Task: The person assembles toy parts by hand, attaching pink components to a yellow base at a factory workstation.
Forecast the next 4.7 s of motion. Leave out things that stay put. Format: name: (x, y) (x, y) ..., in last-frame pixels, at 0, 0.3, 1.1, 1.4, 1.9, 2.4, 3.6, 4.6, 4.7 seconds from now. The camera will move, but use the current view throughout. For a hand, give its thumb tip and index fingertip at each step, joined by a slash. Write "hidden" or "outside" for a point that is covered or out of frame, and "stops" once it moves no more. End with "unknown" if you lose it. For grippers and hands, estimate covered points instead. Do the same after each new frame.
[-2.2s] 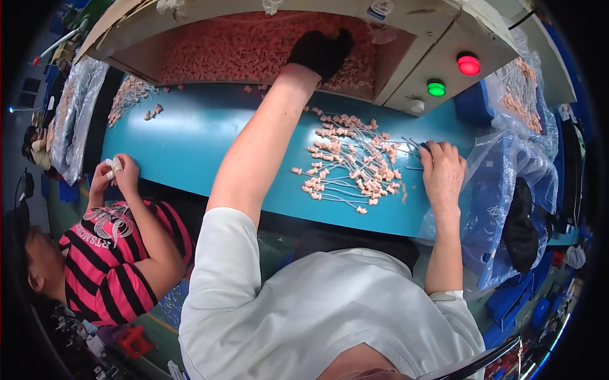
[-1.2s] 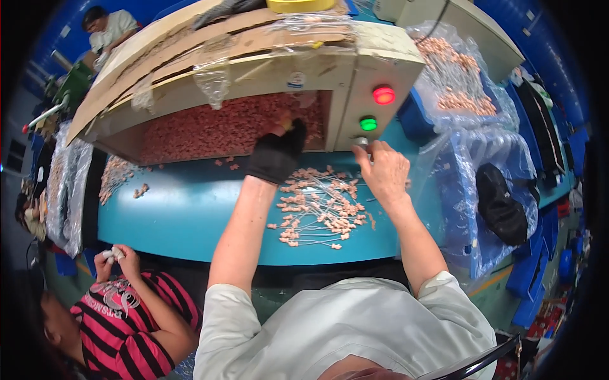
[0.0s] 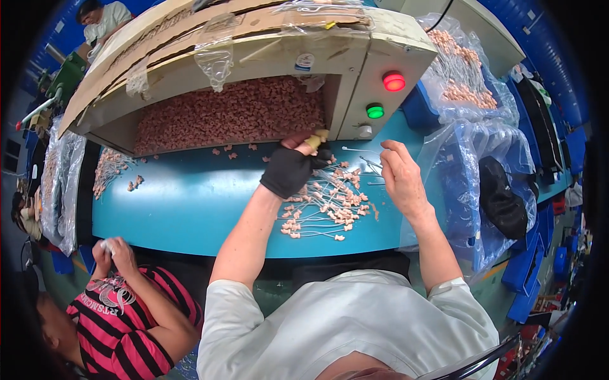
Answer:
white wire with pink ends: (366, 151) (356, 146) (354, 148) (354, 152) (350, 161) (336, 181) hidden hidden hidden
left hand: (315, 144)/(325, 137) (320, 147)/(332, 138) (326, 156)/(341, 144) (325, 156)/(339, 144) (327, 161)/(331, 162) (314, 180)/(314, 179) (303, 144)/(318, 135) (319, 150)/(319, 132) (321, 152)/(320, 131)
right hand: (386, 163)/(383, 156) (375, 161)/(372, 150) (357, 151)/(355, 148) (357, 158)/(357, 152) (358, 170)/(355, 163) (347, 199)/(341, 189) (357, 155)/(353, 144) stops

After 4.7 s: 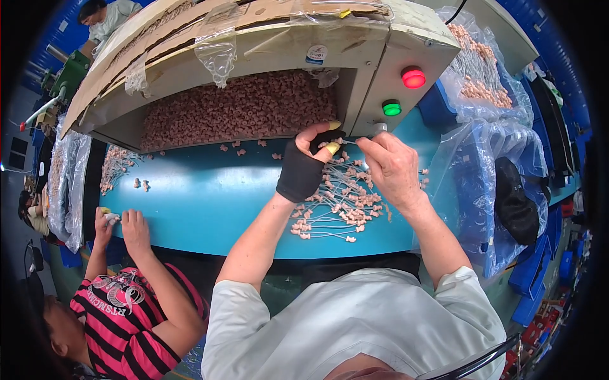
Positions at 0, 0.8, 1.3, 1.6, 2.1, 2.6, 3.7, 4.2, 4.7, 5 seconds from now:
white wire with pink ends: (357, 142) (360, 157) (352, 182) hidden hidden hidden hidden hidden hidden hidden
white wire with pink ends: hidden hidden hidden hidden (378, 145) (357, 145) (378, 172) hidden hidden hidden
white wire with pink ends: hidden hidden hidden hidden hidden hidden hidden (389, 161) (395, 148) (389, 144)
left hand: (333, 150)/(332, 128) (343, 162)/(352, 141) (304, 131)/(313, 121) (307, 140)/(319, 125) (325, 145)/(336, 132) (334, 153)/(344, 139) (327, 178)/(336, 166) (304, 93)/(302, 86) (315, 69)/(313, 57) (316, 65)/(315, 51)
right hand: (369, 155)/(363, 145) (371, 165)/(365, 158) (362, 201)/(356, 189) (399, 170)/(395, 164) (388, 164)/(381, 148) (366, 157)/(360, 145) (384, 183)/(381, 173) (397, 174)/(394, 168) (402, 159)/(399, 148) (396, 154)/(393, 145)

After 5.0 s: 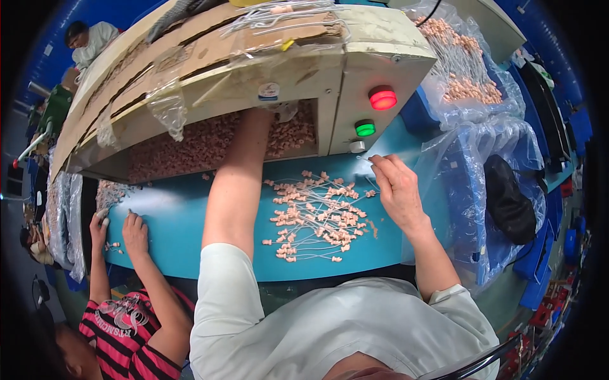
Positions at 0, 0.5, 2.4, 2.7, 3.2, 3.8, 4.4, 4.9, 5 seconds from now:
white wire with pink ends: (371, 161) (352, 166) (333, 170) (336, 178) hidden hidden hidden hidden hidden
white wire with pink ends: hidden hidden hidden hidden (374, 183) (371, 168) (323, 170) stops
handful of small pink plastic parts: hidden (284, 143) (303, 183) (310, 190) (296, 175) (302, 182) (306, 190) stops
left hand: (292, 82)/(290, 67) (293, 139)/(296, 132) (314, 179)/(326, 170) (321, 182)/(330, 171) (310, 176)/(310, 172) (313, 176)/(321, 165) (317, 182)/(330, 167) (309, 176)/(324, 160) (310, 174)/(323, 160)
right hand: (378, 170)/(374, 161) (362, 176)/(359, 166) (340, 179)/(338, 173) (340, 183)/(338, 178) (386, 198)/(380, 194) (380, 175)/(377, 168) (329, 175)/(324, 170) stops

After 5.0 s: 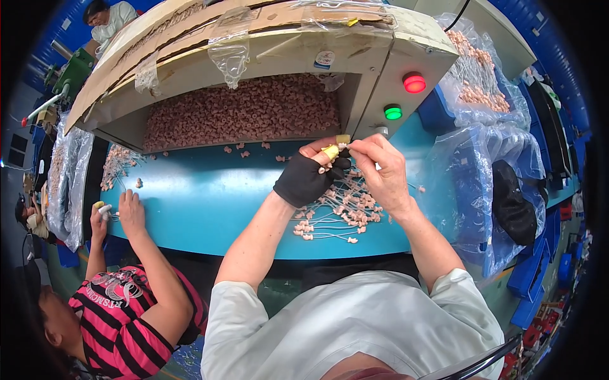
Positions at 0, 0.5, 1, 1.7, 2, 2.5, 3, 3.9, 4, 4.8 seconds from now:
white wire with pink ends: (351, 147) (343, 147) (353, 146) (352, 156) (353, 164) hidden hidden hidden hidden hidden
white wire with pink ends: (414, 186) (414, 186) (414, 186) (414, 186) (414, 186) (394, 169) (383, 151) (355, 149) (355, 149) (355, 164)
handful of small pink plastic parts: (325, 167) (325, 163) (321, 164) (326, 172) (312, 165) (315, 153) (322, 160) (320, 162) (320, 162) hidden
left hand: (334, 154)/(346, 143) (333, 152)/(343, 149) (327, 150)/(338, 144) (336, 158)/(343, 157) (317, 152)/(326, 148) (327, 155)/(325, 141) (327, 150)/(336, 140) (333, 154)/(340, 146) (333, 154)/(340, 146) (339, 168)/(346, 163)
right hand: (356, 155)/(352, 147) (349, 152)/(346, 146) (362, 154)/(360, 148) (360, 164)/(357, 159) (359, 174)/(357, 168) (401, 179)/(400, 177) (386, 157)/(385, 156) (364, 155)/(363, 148) (364, 155)/(363, 148) (364, 173)/(358, 164)

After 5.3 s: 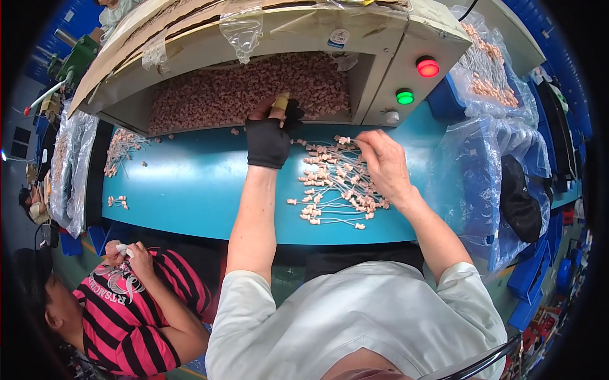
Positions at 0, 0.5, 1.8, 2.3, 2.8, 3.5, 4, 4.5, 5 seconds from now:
bunch of white wires with pink ends: (341, 183) (341, 183) (337, 186) (332, 177) (344, 179) (364, 156) (476, 151) (505, 184) (502, 190)
left hand: (280, 109)/(284, 95) (250, 101)/(252, 84) (276, 153)/(279, 140) (262, 152)/(267, 137) (263, 149)/(268, 137) (286, 189)/(293, 175) (319, 235)/(325, 215) (315, 211)/(319, 204) (313, 213)/(316, 206)
right hand: (363, 144)/(363, 140) (359, 156)/(357, 150) (338, 204)/(311, 149) (327, 203)/(303, 147) (339, 179)/(309, 151) (358, 166)/(347, 146) (485, 164)/(462, 122) (504, 177)/(503, 165) (463, 228)/(467, 217)

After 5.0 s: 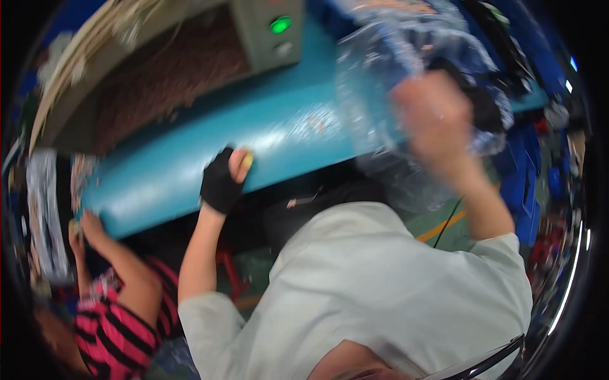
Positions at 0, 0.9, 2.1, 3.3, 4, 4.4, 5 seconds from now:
bunch of white wires with pink ends: (445, 89) (433, 93) (433, 93) (433, 93) (433, 93) (433, 93) hidden
black fabric bag: (476, 100) (476, 100) (487, 95) (493, 108) (513, 89) stops
white wire with pink ends: (305, 199) (446, 66) (426, 61) hidden hidden hidden hidden
left hand: (248, 161)/(248, 153) (222, 143)/(227, 140) (214, 152)/(216, 150) (210, 109)/(240, 94) (231, 99)/(242, 88) stops
right hand: (400, 122)/(399, 108) (444, 83)/(443, 85) (492, 85)/(492, 81) (512, 101)/(513, 97) outside outside outside

